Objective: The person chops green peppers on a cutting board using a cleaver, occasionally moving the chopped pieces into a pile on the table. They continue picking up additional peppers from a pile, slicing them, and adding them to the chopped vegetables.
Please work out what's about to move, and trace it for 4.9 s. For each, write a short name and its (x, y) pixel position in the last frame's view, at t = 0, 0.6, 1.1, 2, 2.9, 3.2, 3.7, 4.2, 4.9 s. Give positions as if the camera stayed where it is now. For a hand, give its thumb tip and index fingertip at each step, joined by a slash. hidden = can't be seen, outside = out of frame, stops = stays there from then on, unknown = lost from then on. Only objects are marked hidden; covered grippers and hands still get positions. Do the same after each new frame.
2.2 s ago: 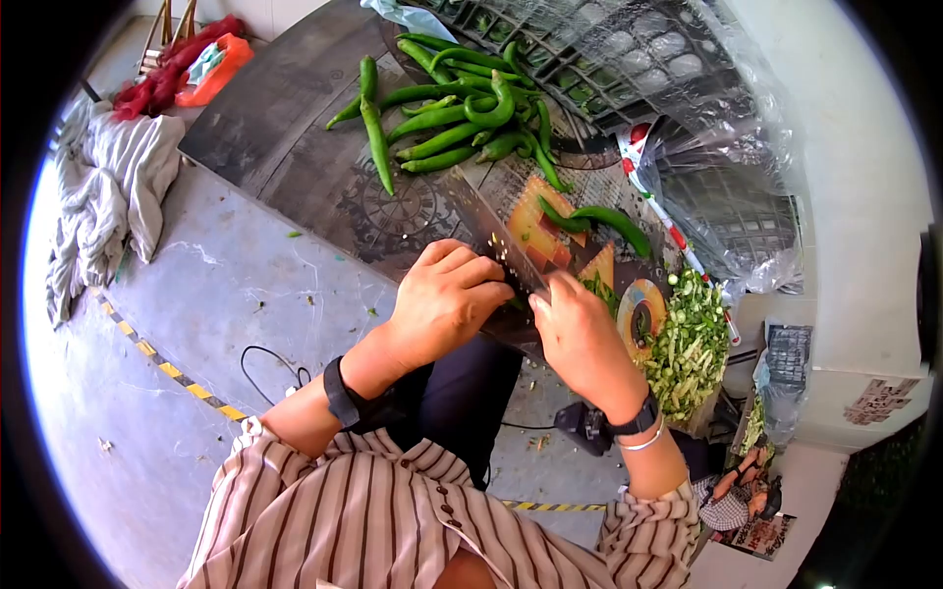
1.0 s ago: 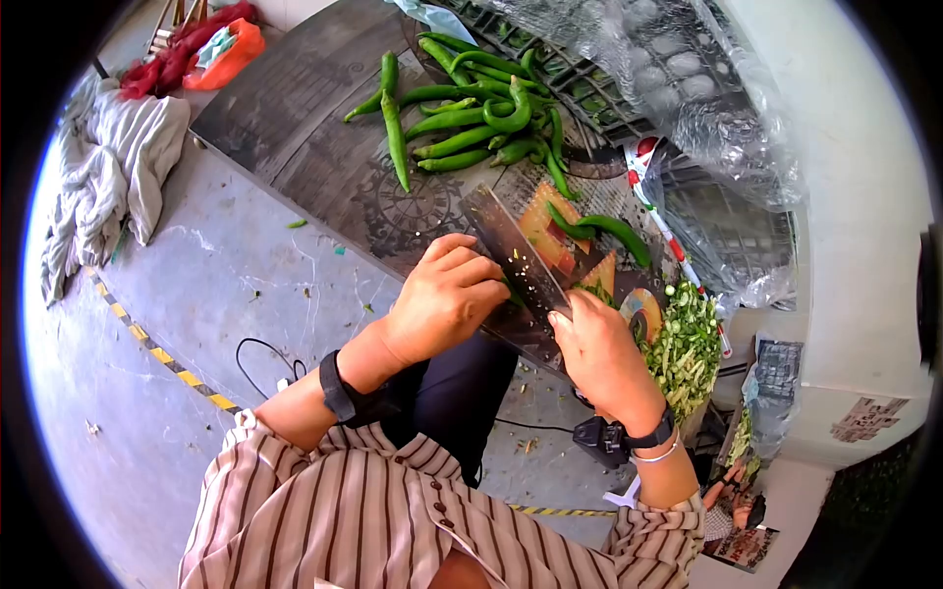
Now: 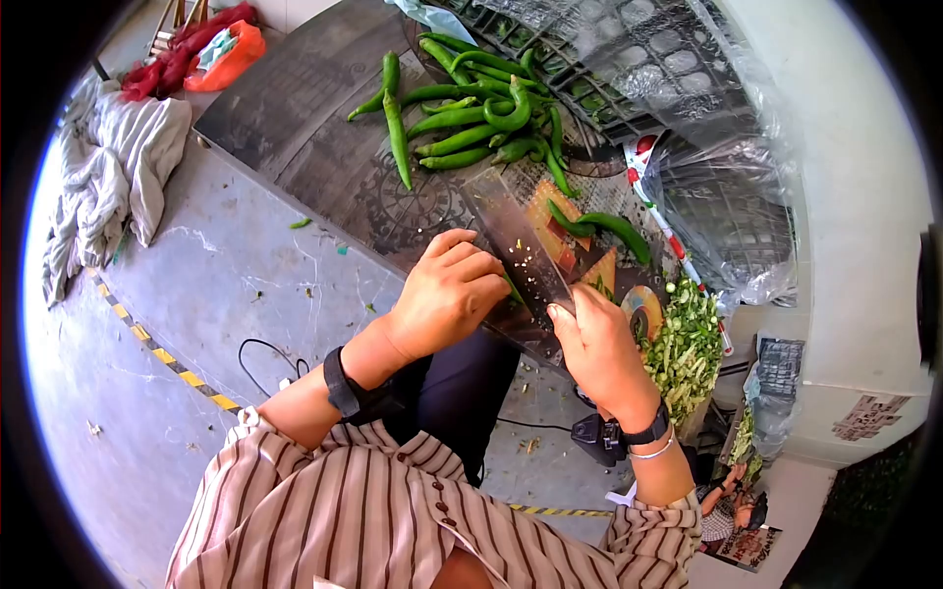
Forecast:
steel cleaver with dark red handle: (519, 244) (493, 216) (511, 240) (480, 215) (519, 232) (503, 245) (497, 193) (500, 247) (505, 217)
green pepper: (513, 290) (511, 284) hidden hidden (504, 283) stops
right hand: (554, 312)/(562, 307) (529, 284)/(545, 284) (545, 304)/(556, 302) (522, 277)/(536, 278) (555, 300)/(564, 299) (543, 302)/(551, 298) (529, 261)/(543, 267) (542, 309)/(554, 307) (540, 283)/(552, 285)

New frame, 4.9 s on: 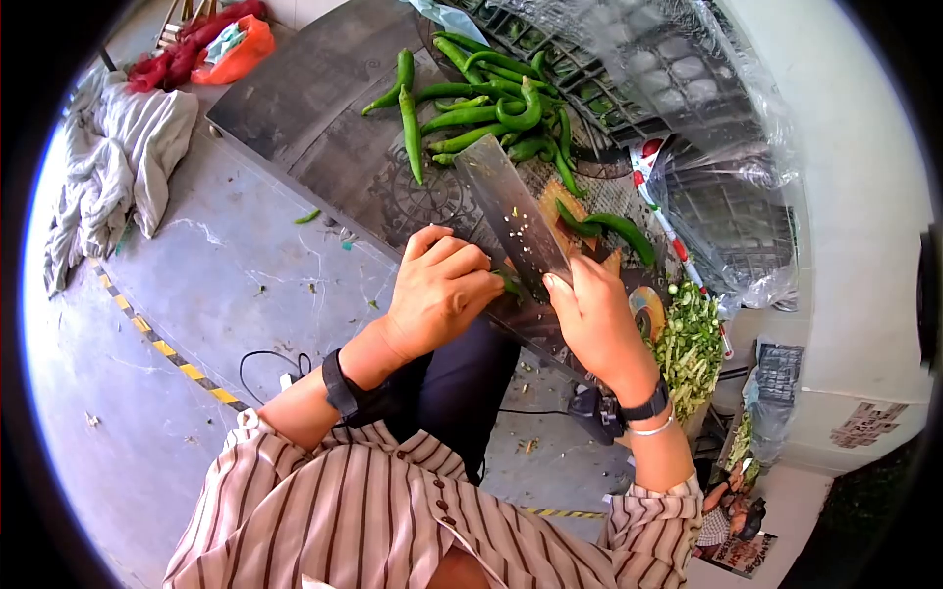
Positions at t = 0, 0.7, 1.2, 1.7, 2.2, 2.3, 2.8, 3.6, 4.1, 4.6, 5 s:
steel cleaver with dark red handle: (516, 214) (500, 241) (505, 214) (477, 219) (482, 254) (478, 249) (481, 251) (665, 299) (671, 403) (665, 410) (658, 411)
bunch of green pepper slices: hidden hidden hidden hidden (534, 265) (534, 265) (534, 265) (534, 275) (589, 293) stops
left hand: (495, 290)/(493, 286) (476, 293)/(480, 283) (476, 293)/(477, 284) (478, 292)/(478, 285) (477, 293)/(475, 282) (477, 294)/(475, 283) (467, 298)/(472, 284) (484, 284)/(510, 243) (556, 291)/(583, 268) (596, 236)/(615, 217) (571, 220)/(580, 208)
right hand: (549, 279)/(561, 281) (540, 302)/(553, 300) (540, 283)/(554, 285) (520, 283)/(533, 283) (530, 309)/(540, 307) (523, 303)/(535, 302) (529, 307)/(541, 305) (639, 355)/(628, 351) (648, 435)/(636, 436) (644, 440)/(632, 439) (637, 442)/(625, 439)

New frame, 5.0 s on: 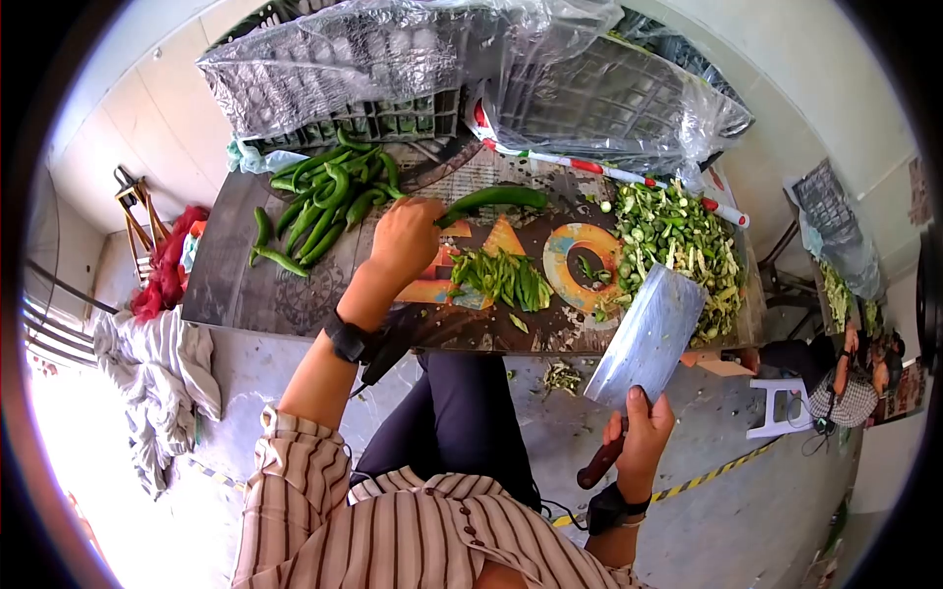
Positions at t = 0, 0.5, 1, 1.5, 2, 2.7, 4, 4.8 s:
steel cleaver with dark red handle: (645, 339) (629, 336) (565, 312) (447, 292) (406, 298) (404, 291) (367, 265) (369, 270)
short curved green pepper: (445, 219) (421, 281) (410, 312) (403, 310) (402, 311) hidden hidden hidden
left hand: (432, 229)/(437, 213) (401, 293)/(411, 272) (403, 325)/(408, 303) (399, 332)/(401, 316) (402, 327)/(403, 314) stops
right hand: (638, 387)/(626, 390) (621, 385)/(613, 389) (566, 371)/(561, 376) (486, 342)/(499, 342) (454, 326)/(464, 319) (448, 317)/(461, 311) (412, 289)/(426, 287) (414, 298)/(427, 294)

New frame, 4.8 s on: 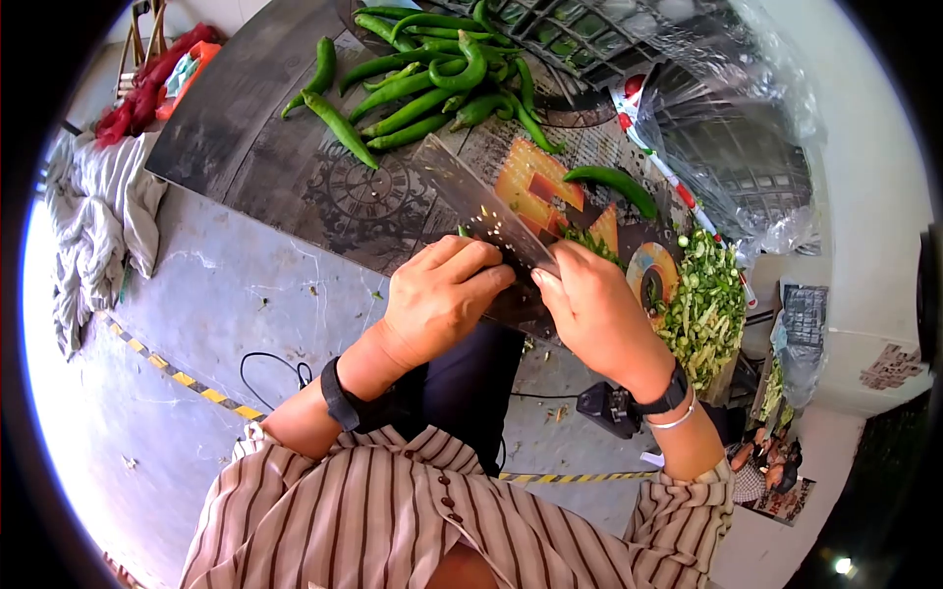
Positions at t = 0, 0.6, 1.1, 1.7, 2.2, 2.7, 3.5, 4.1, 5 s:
steel cleaver with dark red handle: (485, 206) (483, 203) (485, 203) (484, 200) (500, 181) (596, 226) (538, 255) (523, 244) (519, 167)
left hand: (494, 288)/(510, 275) (494, 282)/(507, 274) (498, 280)/(510, 274) (496, 278)/(510, 269) (495, 282)/(508, 273) (467, 276)/(499, 247) (489, 282)/(500, 269) stops
right hand: (541, 275)/(552, 275) (538, 267)/(549, 271) (536, 266)/(547, 270) (533, 261)/(543, 265) (537, 242)/(547, 249) (600, 296)/(603, 307) (570, 328)/(583, 329) (561, 312)/(575, 312) (545, 240)/(561, 247)

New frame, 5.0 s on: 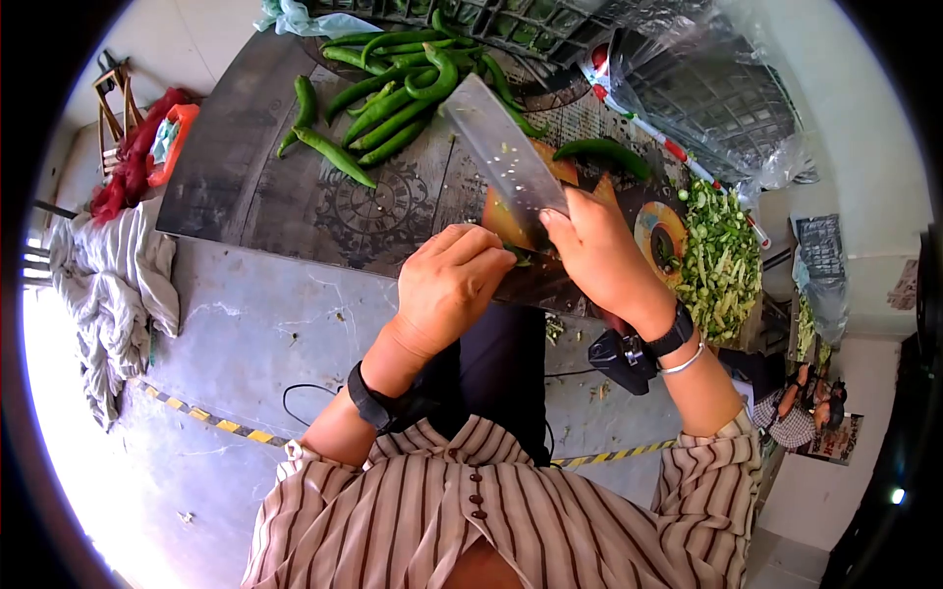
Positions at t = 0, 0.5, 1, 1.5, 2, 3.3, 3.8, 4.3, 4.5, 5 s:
steel cleaver with dark red handle: (505, 156) (515, 213) (506, 215) (497, 172) (636, 179) (516, 214) (502, 175) (509, 214) (497, 200) (507, 210)
left hand: (503, 265)/(508, 257) (505, 265)/(507, 257) (501, 266)/(507, 257) (503, 268)/(508, 260) (524, 268)/(527, 260) (499, 272)/(506, 262) stops
right hand: (545, 217)/(561, 222) (562, 279)/(573, 278) (556, 273)/(572, 270) (538, 232)/(554, 238) (645, 238)/(644, 253) (570, 265)/(586, 264) (548, 236)/(564, 235) (564, 266)/(579, 265) (549, 255)/(564, 253) (564, 263)/(580, 263)

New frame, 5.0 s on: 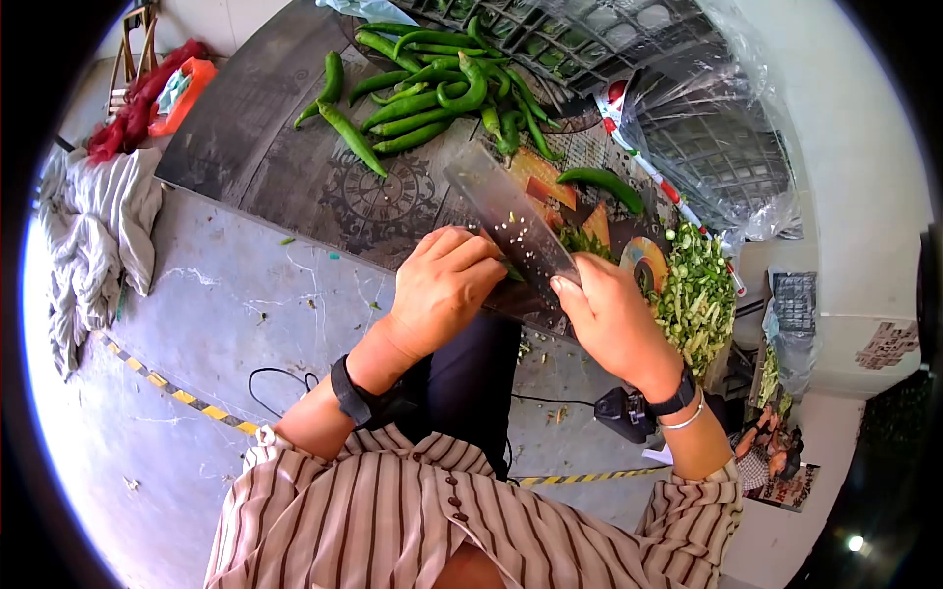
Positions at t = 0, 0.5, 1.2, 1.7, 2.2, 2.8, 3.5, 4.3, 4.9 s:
steel cleaver with dark red handle: (511, 221) (489, 205) (504, 227) (491, 180) (495, 227) (506, 204) (491, 207) (472, 191) (487, 208)
short curved green pepper: (513, 272) hidden hidden (508, 271) hidden hidden (490, 265) hidden hidden
left hand: (490, 280)/(501, 270) (491, 282)/(501, 270) (492, 276)/(499, 266) (490, 276)/(497, 268) (487, 276)/(497, 266) (483, 273)/(492, 262) (477, 268)/(485, 254) stops
right hand: (558, 280)/(572, 282) (537, 270)/(549, 271) (548, 284)/(562, 285) (529, 244)/(545, 247) (539, 282)/(553, 283) (544, 269)/(558, 271) (538, 276)/(550, 275) (518, 255)/(532, 257) (536, 269)/(550, 273)

